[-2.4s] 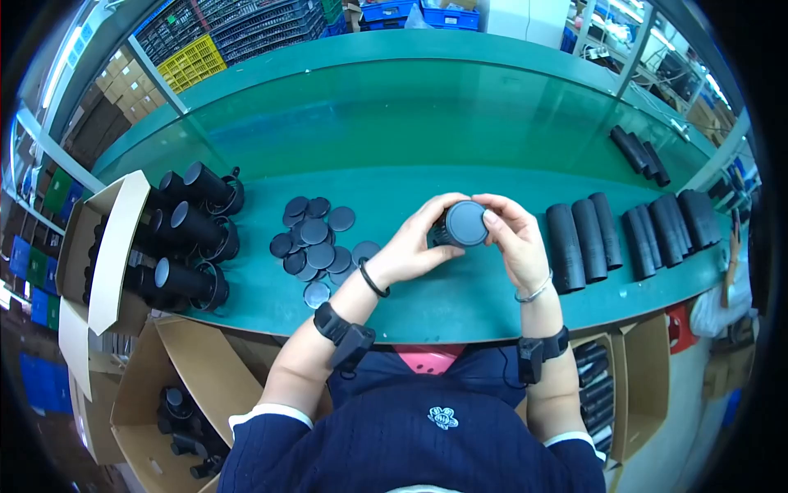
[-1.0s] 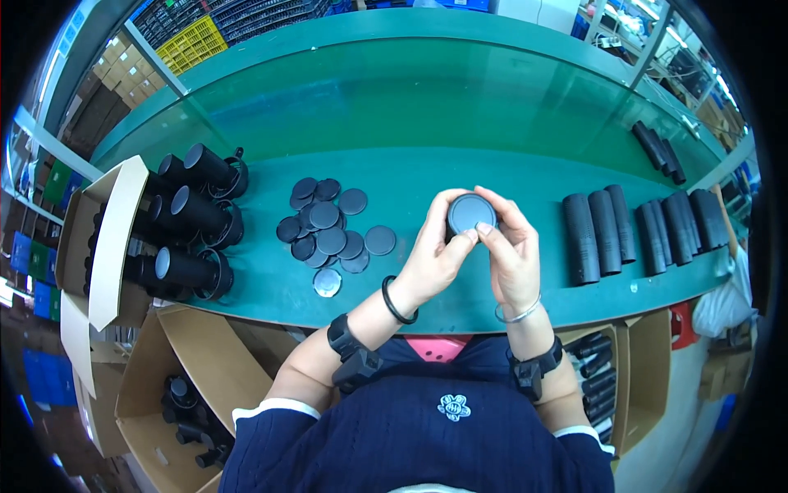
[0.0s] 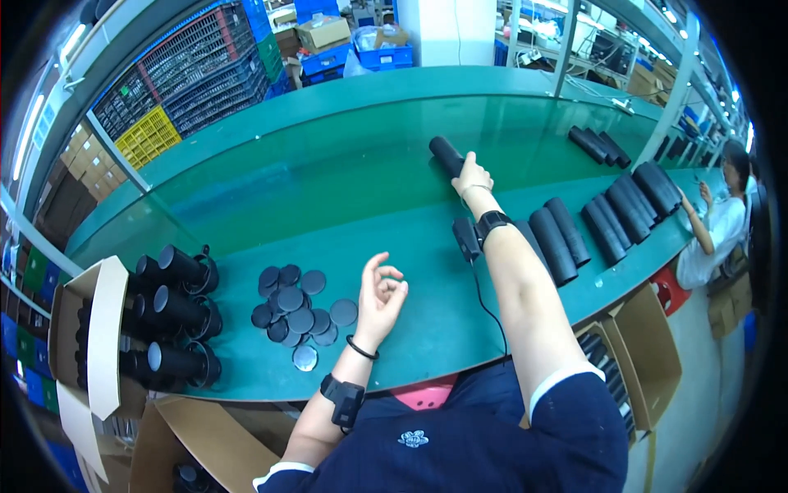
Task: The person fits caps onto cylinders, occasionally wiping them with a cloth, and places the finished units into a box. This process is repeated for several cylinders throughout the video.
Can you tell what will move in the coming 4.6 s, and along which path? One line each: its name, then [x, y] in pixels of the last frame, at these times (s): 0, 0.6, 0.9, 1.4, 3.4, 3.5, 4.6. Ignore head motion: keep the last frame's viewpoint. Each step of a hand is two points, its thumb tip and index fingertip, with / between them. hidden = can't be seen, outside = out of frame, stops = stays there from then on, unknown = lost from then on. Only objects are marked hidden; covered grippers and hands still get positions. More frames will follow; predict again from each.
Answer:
black cylinder: [451, 159] [478, 158] stops
black cylinder: [529, 246] [447, 275] [412, 293] [403, 290] [449, 158] stops
black cylinder: [553, 245] [553, 245] [553, 245] [553, 245] [412, 303] [412, 304] [403, 171]
left hand: [405, 285]/[386, 253] [428, 284]/[417, 258] [434, 314]/[414, 263] [414, 297]/[411, 263] [437, 320]/[419, 273] [437, 320]/[421, 276] [348, 264]/[343, 237]
right hand: [454, 182]/[469, 161] [466, 296]/[475, 243] [443, 282]/[433, 255] [432, 288]/[420, 256] [432, 292]/[419, 275] [434, 296]/[420, 278] [476, 183]/[487, 161]

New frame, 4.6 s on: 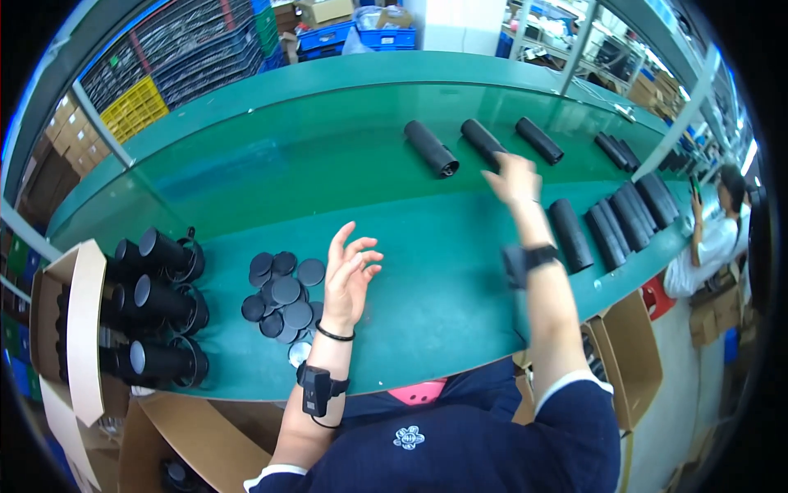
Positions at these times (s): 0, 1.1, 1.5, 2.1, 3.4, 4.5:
black cylinder: [570, 234] [420, 299] [423, 294] [405, 286] [397, 212] [497, 149]
left hand: [357, 256]/[349, 224] [442, 324]/[425, 264] [438, 315]/[421, 260] [422, 304]/[400, 246] [367, 252]/[331, 226] [564, 304]/[564, 305]
right hand: [489, 177]/[501, 156] [444, 287]/[426, 268] [436, 320]/[438, 257] [425, 277]/[408, 247] [426, 241]/[428, 208] [582, 424]/[574, 431]

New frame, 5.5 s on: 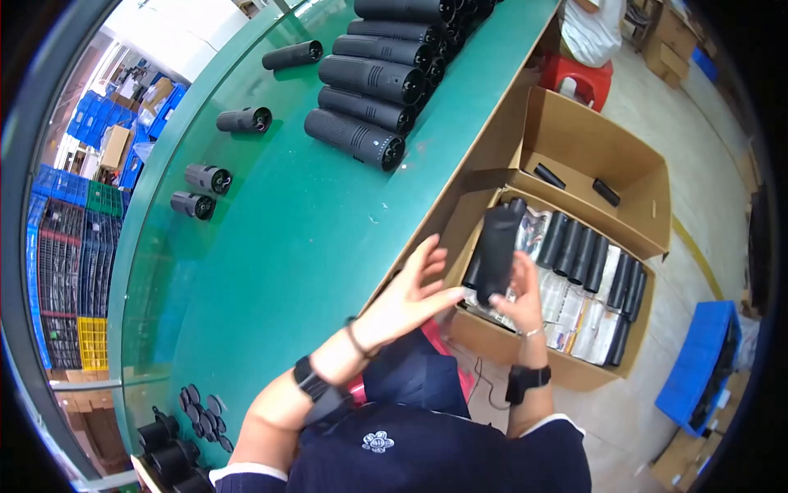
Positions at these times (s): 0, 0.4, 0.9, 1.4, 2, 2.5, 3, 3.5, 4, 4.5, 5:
black cylinder: [497, 253] [338, 253] [211, 321] [210, 319] [217, 315] [225, 311] [211, 325] [212, 202] [189, 229] [200, 193] [200, 193]
black cylinder: hidden [495, 236] [522, 225] [326, 257] [202, 320] [202, 320] [202, 320] [215, 351] [178, 385] [175, 368] [178, 370]
left hand: [452, 289]/[437, 243] [337, 309]/[305, 227] [187, 342]/[169, 307] [179, 352]/[173, 319] [184, 363]/[174, 329] [208, 363]/[175, 334] [157, 393]/[149, 352] [215, 317]/[195, 301] [208, 373]/[178, 352] [181, 359]/[173, 351] [168, 374]/[162, 354]
right hand: [489, 294]/[512, 250] [491, 242]/[501, 219] [499, 230]/[501, 217] [367, 298]/[356, 208] [184, 343]/[173, 329] [188, 356]/[173, 333] [228, 369]/[188, 329] [197, 243]/[191, 209] [177, 261]/[172, 249] [170, 347]/[171, 344] [171, 353]/[172, 348]

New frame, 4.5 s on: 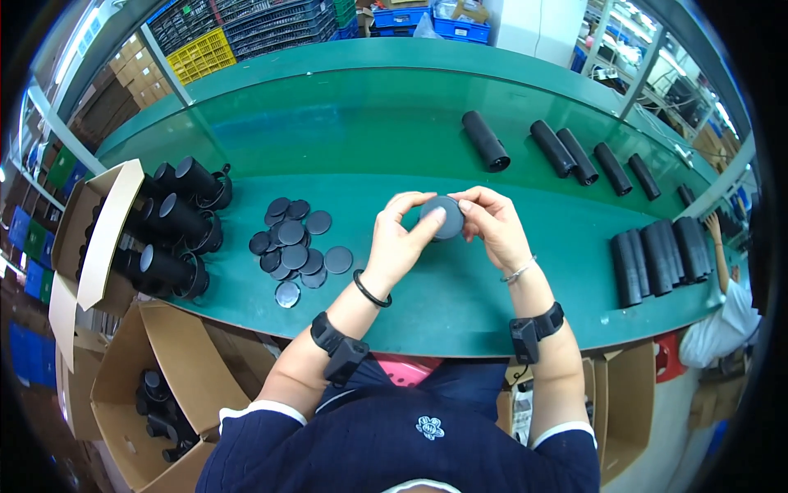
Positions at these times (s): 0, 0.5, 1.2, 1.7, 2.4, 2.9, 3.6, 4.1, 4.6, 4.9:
black cylinder: [442, 218] [420, 215] [436, 235] [423, 206] [505, 140] stops
black cylinder: hidden hidden hidden hidden hidden [575, 412] [571, 413] [594, 371] [442, 231] [440, 237]
black cylinder: hidden hidden hidden hidden hidden [578, 424] [576, 429] [628, 359] [539, 233] [555, 235]
left hand: [442, 217]/[435, 199] [421, 208]/[422, 184] [425, 212]/[443, 197] [372, 183]/[385, 180] [474, 269]/[479, 254] [531, 354]/[549, 339] [531, 358]/[545, 344] [566, 378]/[588, 329] [412, 194]/[436, 204] [410, 200]/[437, 210]
right hand: [461, 204]/[451, 197] [449, 204]/[441, 198] [457, 215]/[444, 197] [439, 249]/[447, 193] [571, 241]/[578, 232] [559, 419]/[569, 428] [555, 411]/[558, 424] [562, 392]/[589, 371] [526, 276]/[528, 262] [459, 290]/[476, 214]

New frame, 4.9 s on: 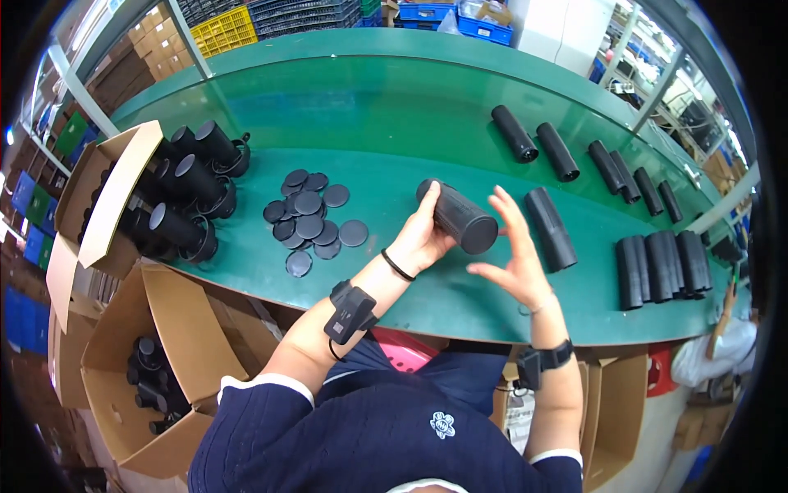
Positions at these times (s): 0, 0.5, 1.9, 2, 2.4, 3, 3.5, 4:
black cylinder: [458, 217] [461, 211] [475, 130] stops
black cylinder: [550, 229] [550, 229] [550, 229] [550, 229] [486, 225] [460, 238] [417, 159] [460, 119]
left hand: [431, 181]/[455, 193] [436, 178]/[459, 173] [425, 191]/[434, 187] [426, 191]/[435, 187] [490, 248]/[489, 201] [477, 269]/[480, 220] [361, 155]/[382, 147] [374, 165]/[423, 167]
right hand: [472, 270]/[495, 197] [486, 207]/[480, 190] [507, 174]/[524, 145] [525, 191]/[545, 158] [490, 254]/[498, 204] [491, 233]/[481, 223] [432, 197]/[444, 150] [425, 158]/[427, 132]

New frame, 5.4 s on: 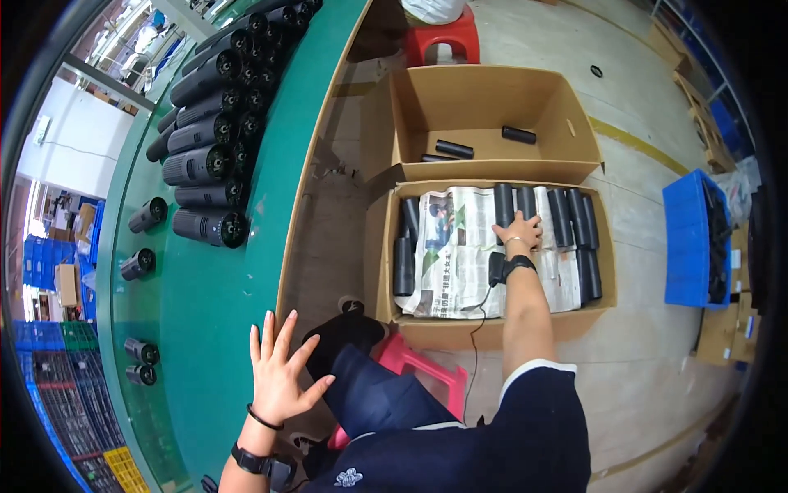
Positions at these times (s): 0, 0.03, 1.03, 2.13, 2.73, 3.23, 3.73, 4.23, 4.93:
black cylinder: [504, 208] [504, 209] hidden outside outside [146, 487] [125, 473] stops
black cylinder: [526, 207] [527, 208] [204, 325] [210, 344] [210, 344] [210, 344] [210, 344] [192, 424] [192, 432]
left hand: [331, 377]/[314, 341] [332, 377]/[315, 341] [188, 448]/[154, 420] [181, 459]/[164, 444] [195, 462]/[167, 452] [182, 462]/[179, 453] [190, 448]/[185, 437] [189, 468]/[166, 453] [184, 468]/[168, 453]
right hand: [494, 228]/[518, 216] [495, 230]/[519, 217] [235, 395]/[210, 378] [166, 446]/[160, 441] [177, 462]/[165, 454] [181, 433]/[152, 410] [170, 381]/[160, 358] [184, 464]/[163, 447] [177, 465]/[162, 455]

